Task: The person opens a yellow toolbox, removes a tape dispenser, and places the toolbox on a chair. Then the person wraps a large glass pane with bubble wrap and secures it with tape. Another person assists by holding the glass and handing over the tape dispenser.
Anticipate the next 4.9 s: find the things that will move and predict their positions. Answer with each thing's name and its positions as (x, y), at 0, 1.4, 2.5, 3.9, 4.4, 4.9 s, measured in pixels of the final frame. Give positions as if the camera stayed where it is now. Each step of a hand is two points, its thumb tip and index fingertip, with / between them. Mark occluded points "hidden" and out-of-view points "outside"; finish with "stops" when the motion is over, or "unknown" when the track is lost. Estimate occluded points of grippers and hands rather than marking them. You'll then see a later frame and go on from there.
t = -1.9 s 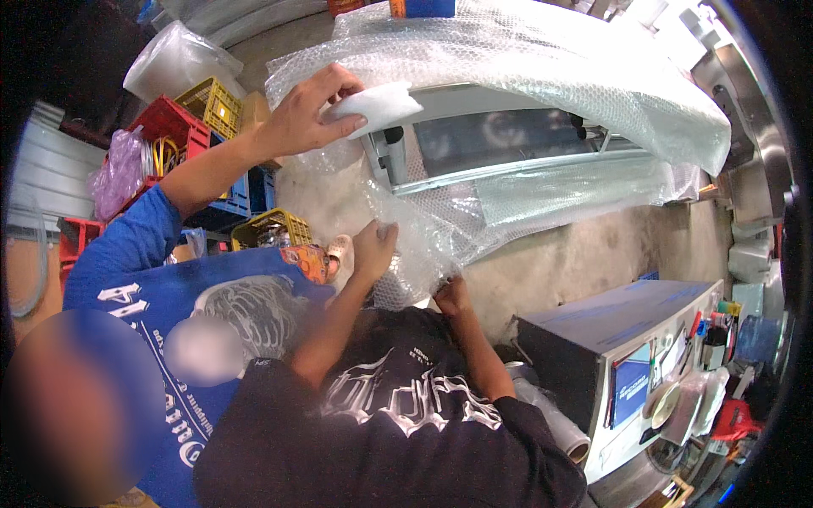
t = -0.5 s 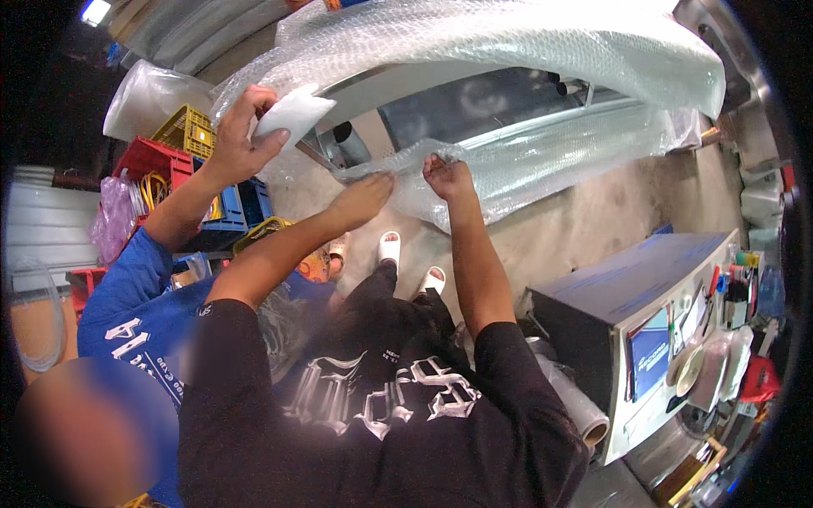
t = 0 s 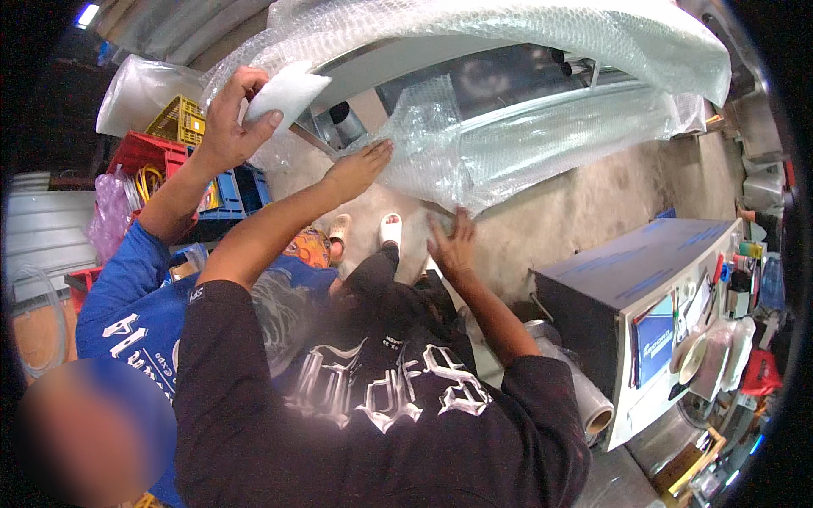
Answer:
large clear bubble wrap sheet: (521, 146) (526, 148) (525, 146) (513, 129) (511, 128) (511, 139)
left hand: (369, 173)/(386, 153) (389, 166)/(392, 143) (393, 162)/(398, 146) (403, 124)/(405, 127) (374, 142)/(364, 135) (349, 176)/(351, 176)
right hand: (429, 237)/(428, 215) (424, 220)/(423, 207) (412, 222)/(413, 213) (384, 190)/(378, 183) (390, 191)/(380, 184) (398, 196)/(384, 192)

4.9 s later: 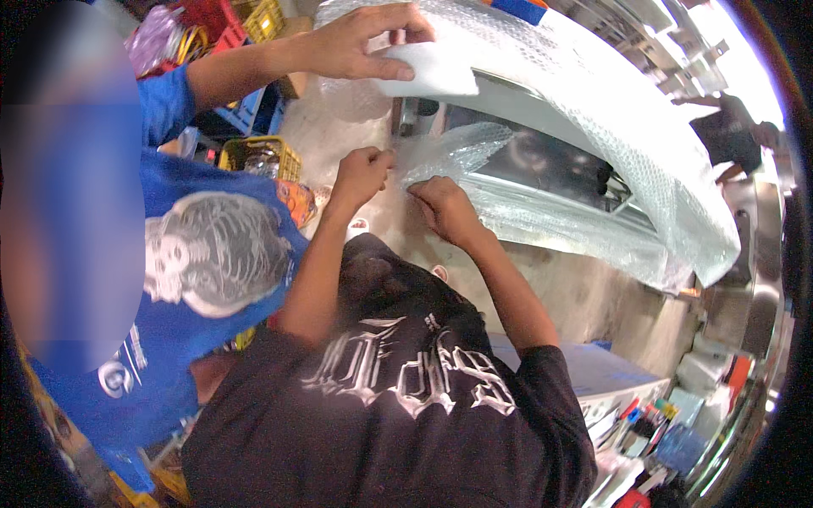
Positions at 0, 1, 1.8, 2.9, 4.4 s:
large clear bubble wrap sheet: (540, 216) (544, 222) (519, 231) (486, 226) (526, 212)
left hand: (390, 159)/(388, 161) (395, 171)/(395, 171) (352, 219)/(339, 211) (303, 202)/(297, 199) (452, 141)/(453, 137)
right hand: (422, 204)/(413, 193) (432, 220)/(430, 212) (447, 273)/(448, 272) (361, 278)/(367, 255) (407, 245)/(438, 238)

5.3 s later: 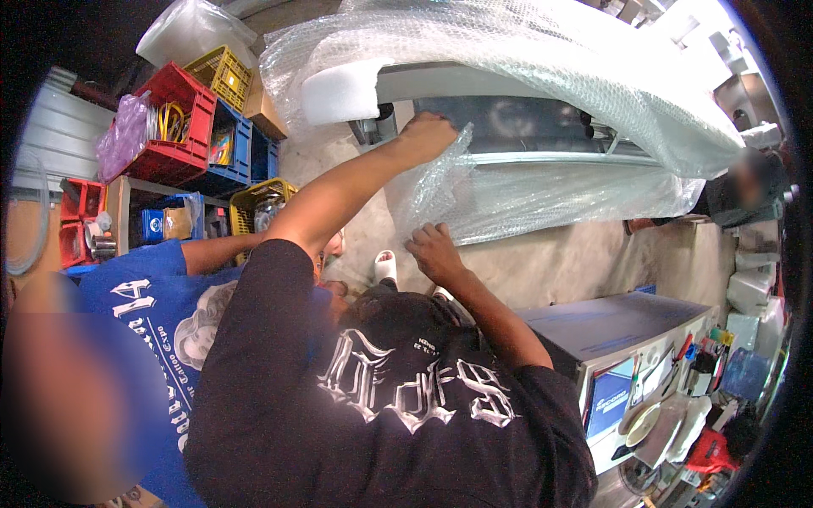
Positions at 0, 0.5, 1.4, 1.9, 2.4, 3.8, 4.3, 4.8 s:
large clear bubble wrap sheet: (533, 190) (536, 185) (523, 190) (557, 192) (533, 182) (501, 130) (520, 88) (478, 41)
left hand: (440, 139)/(441, 138) (442, 163)/(433, 153) (406, 210)/(381, 212) (388, 194)/(367, 206) (367, 169)/(360, 179) (368, 167)/(355, 173) (392, 166)/(385, 126) (412, 170)/(405, 169)
right hand: (415, 253)/(409, 247) (416, 231)/(407, 223) (415, 232)/(394, 220) (406, 218)/(390, 207) (406, 195)/(385, 179) (373, 175)/(383, 171) (394, 230)/(389, 194) (454, 2)/outside

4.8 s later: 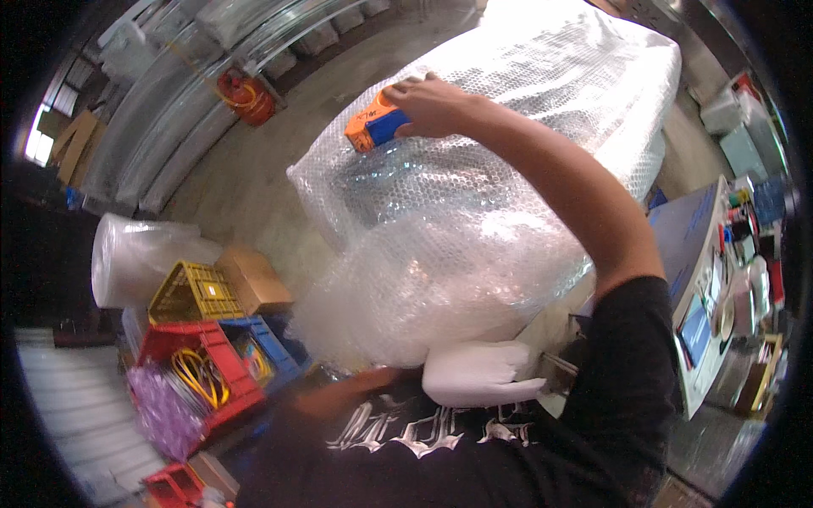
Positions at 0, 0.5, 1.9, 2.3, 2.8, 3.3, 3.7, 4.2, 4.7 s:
large clear bubble wrap sheet: (483, 197) (479, 236) (451, 293) (449, 294) (450, 279) (451, 285) (451, 280) (427, 219) (441, 200)
blue and orange tape dispenser: (379, 123) (512, 42) (377, 359) (364, 335) (347, 299) (358, 312) (352, 296) (350, 281) (358, 313)
left hand: (536, 396)/(510, 376) (497, 383)/(475, 360) (392, 347)/(367, 340) (397, 353)/(380, 337) (402, 339)/(390, 320) (404, 345)/(392, 325) (366, 325)/(390, 333) (363, 279)/(380, 280) (391, 279)/(402, 270)
right hand: (400, 132)/(394, 98) (518, 94)/(541, 78) (395, 371)/(377, 356) (373, 352)/(354, 334) (351, 309)/(336, 292) (360, 316)/(365, 308) (353, 309)/(336, 298) (353, 290)/(339, 270) (362, 311)/(358, 304)

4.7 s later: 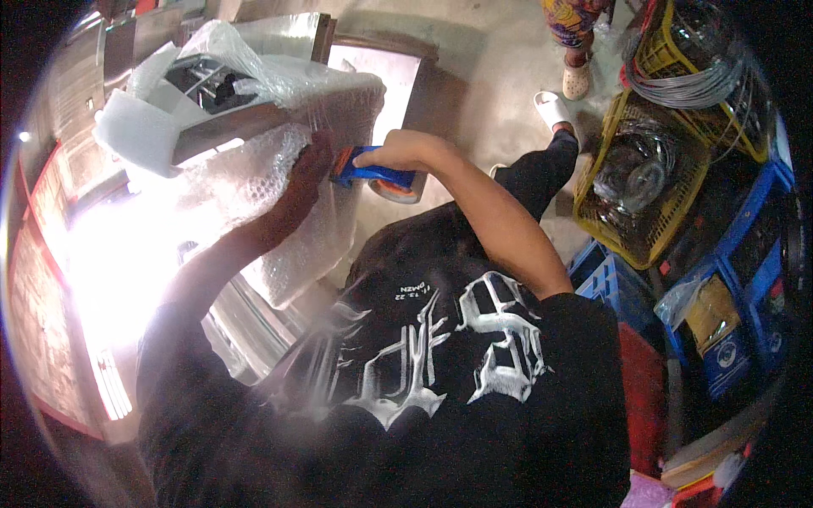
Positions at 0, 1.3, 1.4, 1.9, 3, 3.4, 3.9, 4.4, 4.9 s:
large clear bubble wrap sheet: (260, 146) (264, 122) (264, 122) (220, 173) (254, 88) (195, 98) (181, 146) (216, 157) (205, 179)
blue and orange tape dispenser: (376, 171) (479, 93) (433, 99) outside (478, 54) (443, 23) (324, 9) (299, 34) (268, 36)
left hand: (327, 151)/(329, 144) (377, 145)/(385, 155) (348, 174)/(373, 170) (264, 285)/(271, 225) (397, 104)/(367, 78) (418, 124)/(409, 106) (147, 259)/(172, 261) (236, 267)/(237, 278) (195, 307)/(195, 298)
right hand: (354, 169)/(382, 176) (479, 87)/(493, 100) (447, 88)/(463, 87) outside (468, 39)/(474, 60) (438, 21)/(451, 33) (327, 16)/(341, 7) (303, 45)/(288, 43) (123, 90)/(128, 67)

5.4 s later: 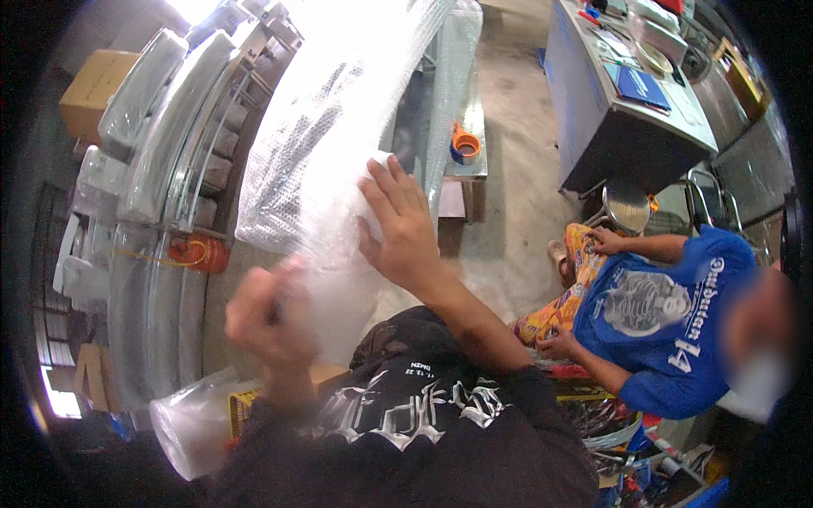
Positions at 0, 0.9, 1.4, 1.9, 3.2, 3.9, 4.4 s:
large clear bubble wrap sheet: (337, 152) (401, 170) (398, 184) (400, 184) (389, 154) (379, 165) (378, 146)
left hand: (299, 290)/(299, 258) (521, 372)/(550, 345) (494, 220)/(529, 197) (506, 222)/(478, 192) (467, 238)/(450, 223) (453, 245)/(431, 229) (459, 192)/(445, 173)
right hand: (361, 223)/(366, 183) (417, 256)/(419, 221) (422, 251)/(424, 215) (424, 248)/(423, 215) (469, 243)/(433, 235) (422, 241)/(406, 247) (411, 240)/(403, 254)

